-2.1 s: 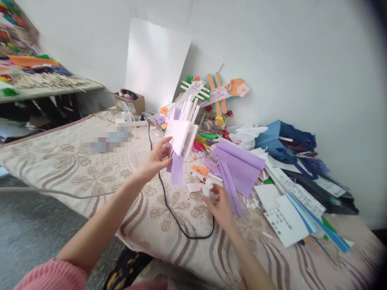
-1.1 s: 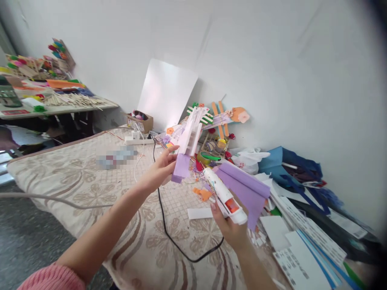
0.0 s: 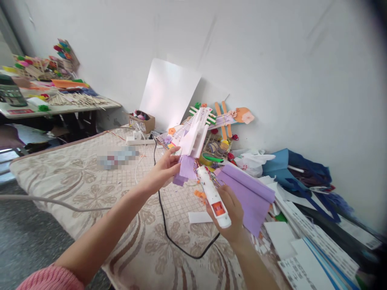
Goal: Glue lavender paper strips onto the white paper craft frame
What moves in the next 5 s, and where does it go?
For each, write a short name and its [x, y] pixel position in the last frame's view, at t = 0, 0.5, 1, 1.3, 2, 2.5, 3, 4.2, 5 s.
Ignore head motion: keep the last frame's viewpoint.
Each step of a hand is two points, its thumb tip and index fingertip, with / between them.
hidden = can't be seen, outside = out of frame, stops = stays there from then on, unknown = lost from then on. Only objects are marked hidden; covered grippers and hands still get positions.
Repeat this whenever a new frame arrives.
white hot glue gun: [213, 197] [212, 199] [212, 200] [209, 197] [216, 203] [215, 201] [210, 200] [208, 201] [206, 202]
right hand: [211, 200]/[210, 194] [210, 200]/[209, 199] [210, 201]/[209, 201] [208, 200]/[207, 200] [211, 203]/[211, 207] [209, 204]/[209, 204] [208, 206]/[208, 203] [208, 208]/[211, 216] [210, 207]/[210, 215]

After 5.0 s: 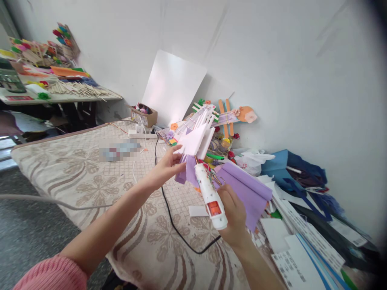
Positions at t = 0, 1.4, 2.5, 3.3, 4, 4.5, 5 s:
white paper craft frame with lavender strips: [194, 142] [194, 142] [193, 142] [193, 143] [190, 146] [192, 150] [189, 150]
white hot glue gun: [210, 196] [208, 196] [221, 198] [221, 200] [207, 194] [199, 190] [201, 191]
left hand: [190, 163]/[184, 148] [189, 163]/[183, 148] [188, 163]/[183, 149] [187, 164]/[183, 150] [183, 169]/[179, 149] [184, 172]/[180, 152] [182, 173]/[180, 154]
right hand: [214, 201]/[213, 208] [211, 200]/[213, 209] [215, 204]/[218, 210] [213, 205]/[216, 212] [204, 199]/[204, 193] [196, 196]/[197, 191] [210, 197]/[214, 192]

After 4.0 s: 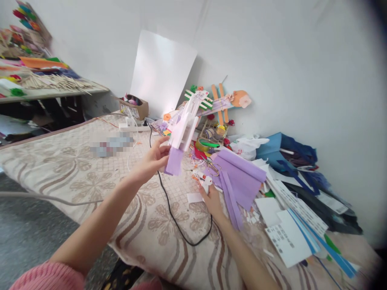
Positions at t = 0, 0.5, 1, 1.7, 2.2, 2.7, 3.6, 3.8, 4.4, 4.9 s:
white hot glue gun: [204, 181] [196, 179] [198, 179] hidden hidden hidden hidden hidden hidden hidden
right hand: [201, 186]/[200, 180] [193, 184]/[194, 179] [206, 183]/[210, 178] [186, 160]/[184, 160] [185, 159]/[183, 158] [184, 156]/[188, 160] [181, 160]/[186, 157] [180, 159]/[185, 156] [183, 160]/[181, 157] [182, 160]/[178, 159]

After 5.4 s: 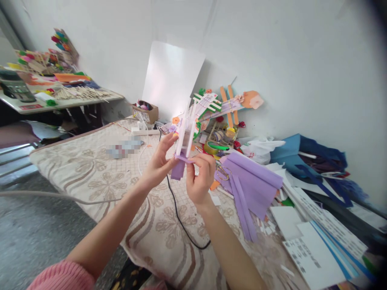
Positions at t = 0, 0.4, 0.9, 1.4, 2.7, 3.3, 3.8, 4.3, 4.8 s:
white paper craft frame with lavender strips: [184, 141] [185, 140] [183, 138] [182, 136] [183, 140] [183, 139] [177, 136] [180, 136] [182, 137]
left hand: [181, 158]/[176, 134] [182, 159]/[177, 135] [179, 152]/[174, 133] [177, 151]/[174, 132] [179, 154]/[175, 132] [180, 155]/[177, 135] [180, 159]/[168, 122] [178, 154]/[172, 123] [180, 151]/[174, 124]
right hand: [192, 162]/[188, 162] [191, 162]/[188, 161] [191, 157]/[191, 155] [184, 151]/[191, 147] [190, 157]/[186, 156] [187, 156]/[197, 149] [187, 155]/[194, 143] [189, 157]/[192, 144] [186, 155]/[193, 144]

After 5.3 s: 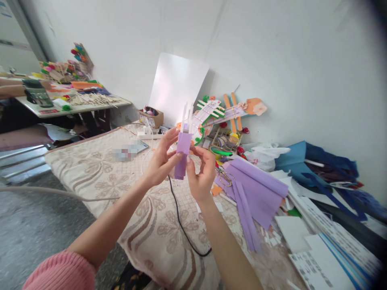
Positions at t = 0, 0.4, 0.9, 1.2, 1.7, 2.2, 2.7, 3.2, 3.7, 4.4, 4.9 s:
white paper craft frame with lavender strips: [184, 142] [185, 142] [185, 142] [183, 142] [181, 144] [181, 147] [179, 148] [180, 149] [179, 149] [176, 149] [177, 151]
left hand: [183, 154]/[179, 129] [183, 154]/[179, 129] [183, 156]/[178, 130] [181, 155]/[177, 130] [178, 159]/[175, 134] [178, 164]/[175, 140] [176, 164]/[174, 140] [176, 165]/[174, 141] [176, 165]/[174, 142] [174, 164]/[171, 141] [171, 165]/[169, 142]
right hand: [190, 160]/[195, 149] [190, 156]/[195, 147] [190, 155]/[193, 147] [189, 158]/[191, 148] [187, 167]/[191, 153] [184, 167]/[192, 156] [186, 166]/[191, 157] [183, 169]/[185, 167] [185, 167]/[185, 168] [186, 166]/[188, 160] [184, 167]/[189, 160]

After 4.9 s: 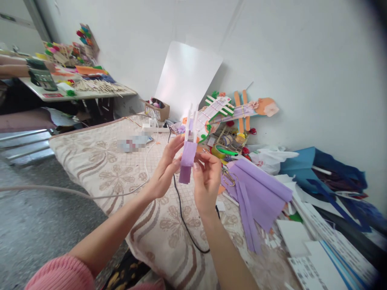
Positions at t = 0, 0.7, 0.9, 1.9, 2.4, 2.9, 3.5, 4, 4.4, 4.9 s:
right hand: [195, 164]/[201, 158] [195, 165]/[201, 158] [199, 165]/[202, 158] [214, 160]/[217, 163] [208, 161]/[203, 155] [198, 167]/[190, 151] [195, 180]/[191, 158] [203, 170]/[193, 164] [199, 162]/[191, 165] [201, 155]/[193, 158]

